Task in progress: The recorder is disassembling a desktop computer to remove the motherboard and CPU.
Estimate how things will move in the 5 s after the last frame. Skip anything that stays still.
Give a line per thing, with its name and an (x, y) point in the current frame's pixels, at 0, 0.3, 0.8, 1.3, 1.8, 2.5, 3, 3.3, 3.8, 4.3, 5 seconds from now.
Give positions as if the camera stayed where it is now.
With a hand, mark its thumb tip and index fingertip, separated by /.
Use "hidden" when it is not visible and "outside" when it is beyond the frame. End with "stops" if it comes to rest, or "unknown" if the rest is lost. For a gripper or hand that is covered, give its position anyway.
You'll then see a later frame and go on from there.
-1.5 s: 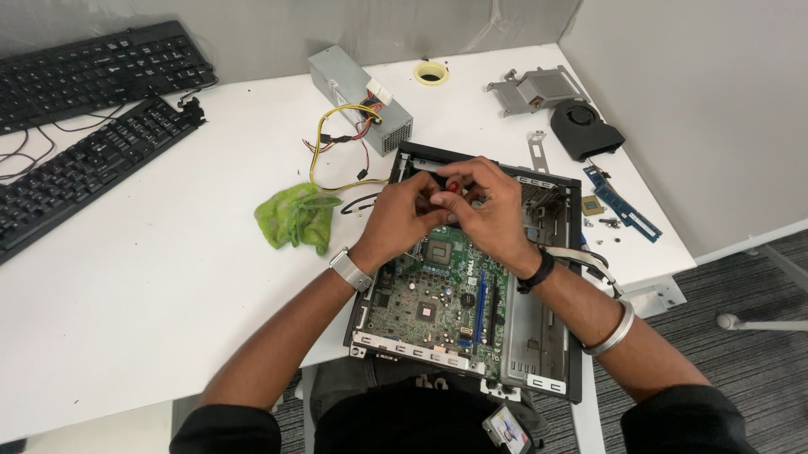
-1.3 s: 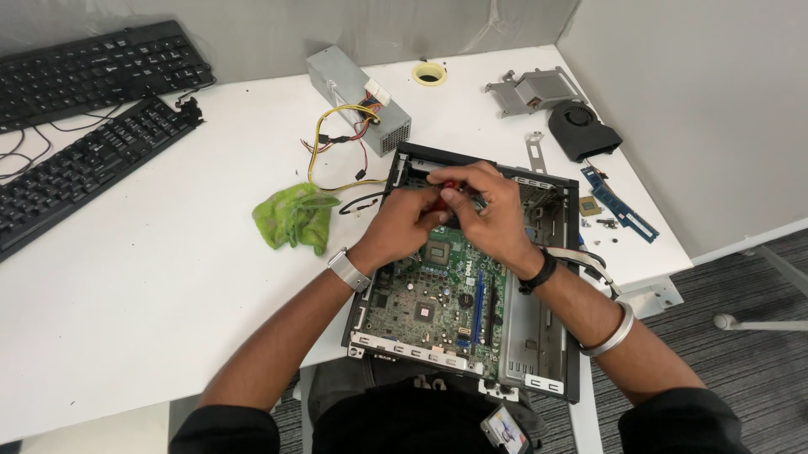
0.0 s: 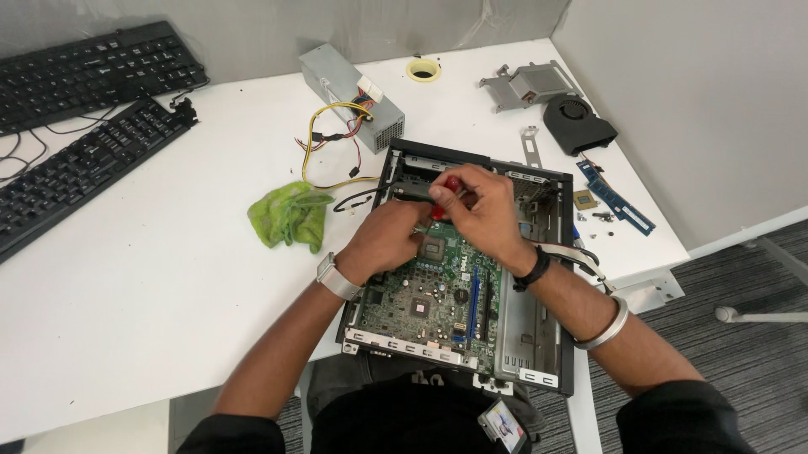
red-handled screwdriver: (442, 204) (434, 215) (433, 217) (428, 221) (429, 214) (425, 209) (424, 211) (426, 213) (427, 211) (429, 210) (480, 193)
left hand: (423, 239)/(429, 219) (431, 239)/(423, 233) (430, 236)/(422, 234) (434, 237)/(433, 226) (439, 234)/(436, 211) (439, 227)/(421, 211) (443, 236)/(428, 213) (436, 233)/(430, 215) (436, 232)/(431, 211) (435, 229)/(422, 218) (406, 235)/(406, 234)
right hand: (436, 187)/(436, 182) (425, 200)/(426, 191) (422, 202)/(425, 194) (434, 203)/(419, 198) (436, 205)/(418, 196) (426, 214)/(424, 196) (426, 217)/(422, 200) (436, 205)/(422, 198) (436, 205)/(420, 195) (431, 208)/(417, 193) (499, 148)/(487, 147)

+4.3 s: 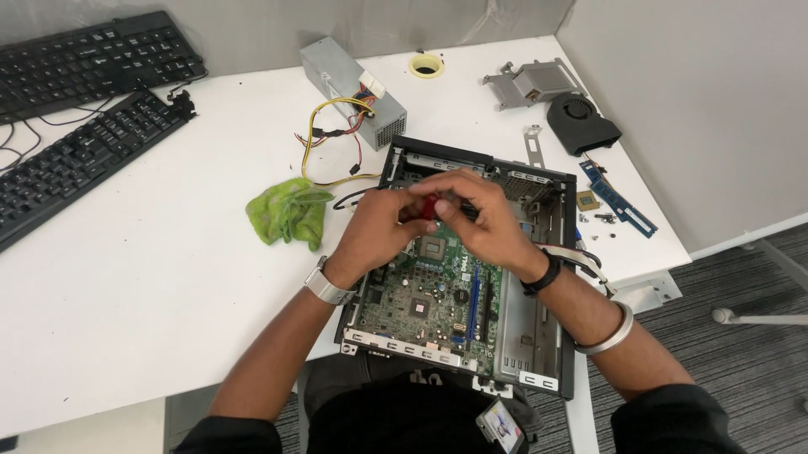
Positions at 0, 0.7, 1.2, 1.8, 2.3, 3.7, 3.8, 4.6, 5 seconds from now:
red-handled screwdriver: (429, 208) (481, 191) (485, 194) (512, 235) (572, 243) (653, 288) (653, 289) (719, 283) (613, 267)
metal CPU socket bracket: hidden hidden hidden hidden (542, 209) (579, 191) (581, 191) (564, 168) (564, 168)
black and white cable bundle: (569, 253) (569, 253) (569, 253) (569, 253) (569, 253) (569, 253) (569, 253) (569, 253) (508, 222)
left hand: (435, 227)/(422, 216) (405, 233)/(405, 232) (396, 222)/(401, 220) (415, 226)/(424, 195) (519, 218)/(536, 181) (564, 199)/(577, 179) (567, 199)/(578, 178) (476, 228)/(480, 211) (441, 242)/(436, 208)
right hand: (431, 206)/(418, 191) (501, 147)/(488, 146) (503, 148)/(491, 149) (510, 173)/(478, 191) (575, 182)/(554, 200) (676, 228)/(662, 221) (675, 228)/(661, 222) (747, 213)/(722, 213) (505, 247)/(522, 214)

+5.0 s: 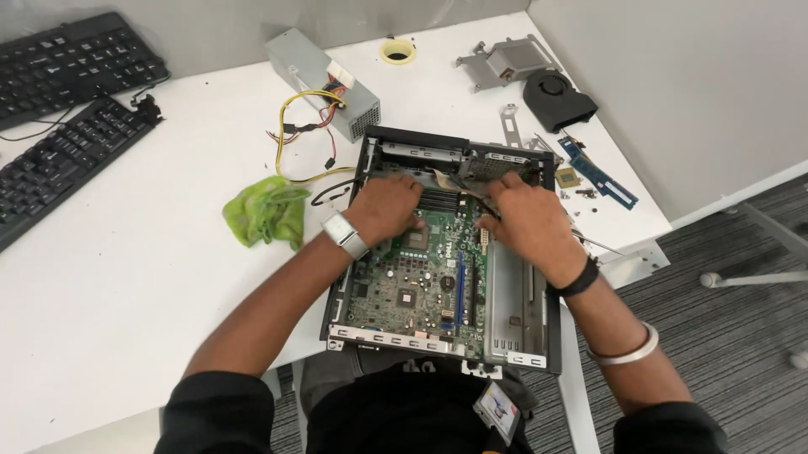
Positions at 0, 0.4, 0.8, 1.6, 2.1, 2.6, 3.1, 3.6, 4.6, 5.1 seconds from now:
red-handled screwdriver: (583, 238) hidden hidden (516, 170) (519, 170) (519, 172) (519, 171) (519, 174) (507, 183) hidden
green Dell motherboard: (417, 269) (412, 267) (411, 267) (410, 271) (402, 273) (402, 283) (399, 283) (400, 280) (409, 277) (409, 276)
black and white cable bundle: (480, 202) (477, 181) (480, 181) (487, 178) (488, 177) (489, 178) (490, 179) (488, 179) stops
left hand: (417, 228)/(410, 195) (425, 217)/(408, 190) (429, 206)/(409, 190) (431, 226)/(413, 188) (445, 226)/(410, 198) (463, 224)/(428, 224) (481, 217)/(442, 188) (466, 226)/(441, 196) (464, 222)/(443, 198) (469, 232)/(444, 188)
right hand: (479, 227)/(493, 193) (501, 183)/(498, 179) (497, 183)/(499, 181) (502, 173)/(502, 171) (498, 174)/(508, 174) (500, 175)/(510, 179) (500, 173)/(511, 177) (501, 176)/(512, 179) (498, 188)/(506, 189) (497, 188)/(508, 188)

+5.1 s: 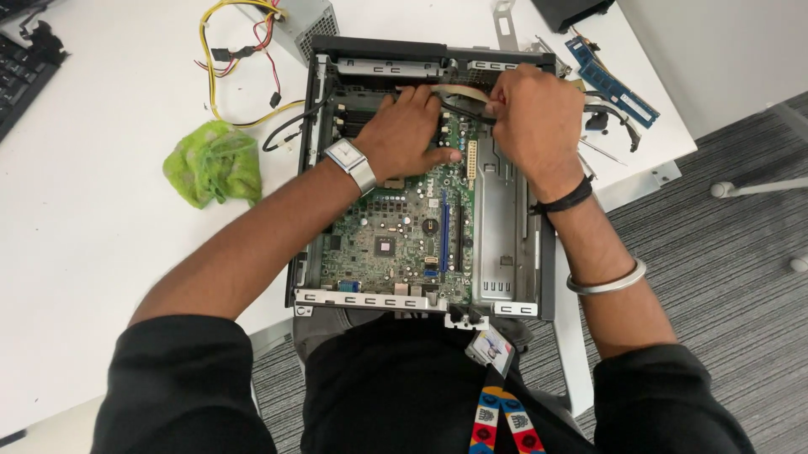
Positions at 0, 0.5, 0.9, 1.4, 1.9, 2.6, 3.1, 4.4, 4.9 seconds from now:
red-handled screwdriver: hidden hidden hidden hidden hidden (551, 93) (465, 100) (455, 100) (455, 98)
green Dell motherboard: (396, 212) (395, 211) (395, 210) (394, 209) (393, 205) (395, 206) (394, 200) stops
black and white cable bundle: (473, 100) (479, 103) (478, 95) (468, 103) (467, 76) (527, 60) stops
left hand: (457, 160)/(427, 109) (443, 155)/(420, 102) (451, 150)/(422, 108) (450, 154)/(423, 112) (428, 150)/(410, 121) (388, 151)/(384, 107) (386, 149)/(382, 110) (373, 149)/(381, 104) (399, 140)/(381, 106)
right hand: (489, 105)/(502, 104) (495, 99)/(506, 101) (500, 93)/(507, 95) (484, 124)/(498, 103) (482, 94)/(502, 85) (480, 125)/(485, 123) (479, 110)/(455, 99) (470, 109)/(470, 114) (463, 104)/(463, 105)

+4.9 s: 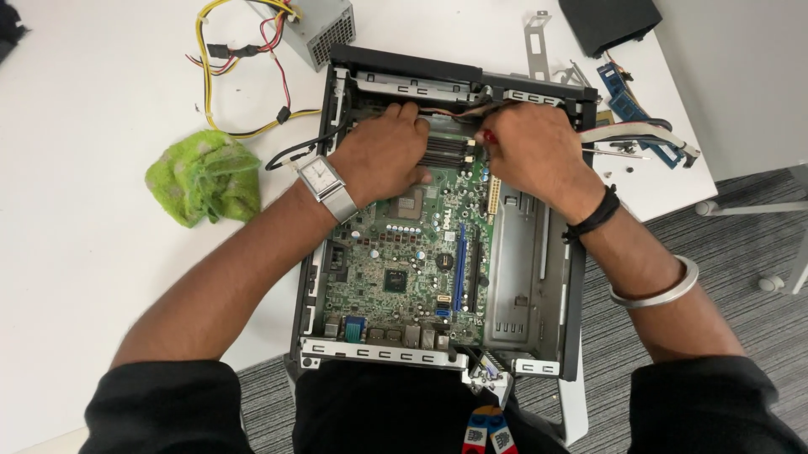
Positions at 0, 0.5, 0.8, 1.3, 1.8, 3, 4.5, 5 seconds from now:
red-handled screwdriver: (489, 136) (488, 134) (491, 142) (493, 135) (493, 132) (697, 190) (507, 174) (509, 183)
green Dell motherboard: (409, 236) (409, 234) (411, 235) (407, 236) (408, 241) (414, 250) (410, 256) (410, 256)
left hand: (423, 176)/(407, 136) (423, 172)/(416, 133) (427, 170)/(417, 129) (417, 171)/(416, 133) (455, 183)/(451, 138) (459, 160)/(459, 163) (490, 211)/(481, 204) (492, 217)/(480, 207)
right hand: (498, 143)/(497, 144) (511, 148)/(505, 151) (494, 143)/(503, 146) (509, 151)/(487, 139) (514, 149)/(495, 138) (770, 106)/(690, 120) (511, 148)/(523, 133) (511, 161)/(518, 143)

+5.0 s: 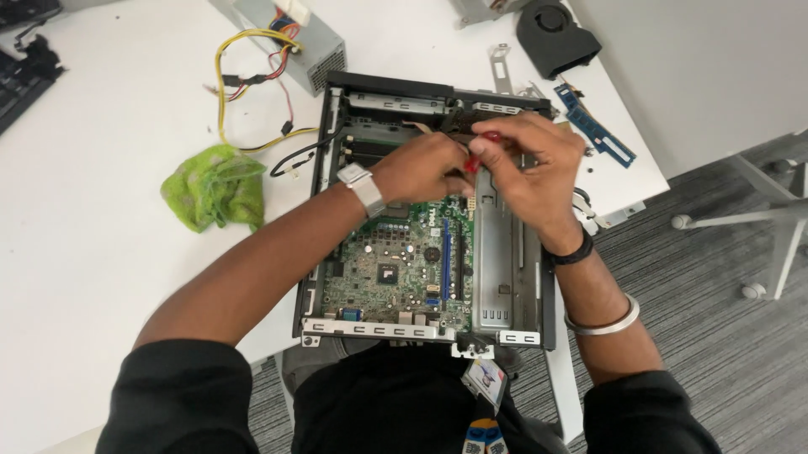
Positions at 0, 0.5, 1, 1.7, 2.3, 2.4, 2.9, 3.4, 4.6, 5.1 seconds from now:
red-handled screwdriver: (475, 161) (281, 165) (294, 214) (305, 199) stops
blue-handled screwdriver: (562, 157) (562, 157) (556, 158) (497, 139) (478, 164) stops
left hand: (467, 200)/(456, 193) (296, 207)/(294, 207) (291, 251)/(285, 250) (484, 198)/(478, 169) (464, 191)/(450, 189) (464, 192)/(447, 189) (460, 192)/(446, 190) (480, 176)/(483, 167) (493, 182)/(476, 157) (493, 194)/(465, 157)
right hand: (473, 139)/(477, 124) (611, 139)/(616, 131) (538, 159)/(537, 148) (488, 144)/(496, 131) (474, 139)/(480, 139) (473, 142)/(478, 138) (471, 145)/(479, 132) (482, 146)/(483, 139) (478, 158)/(472, 144) (483, 157)/(484, 141)

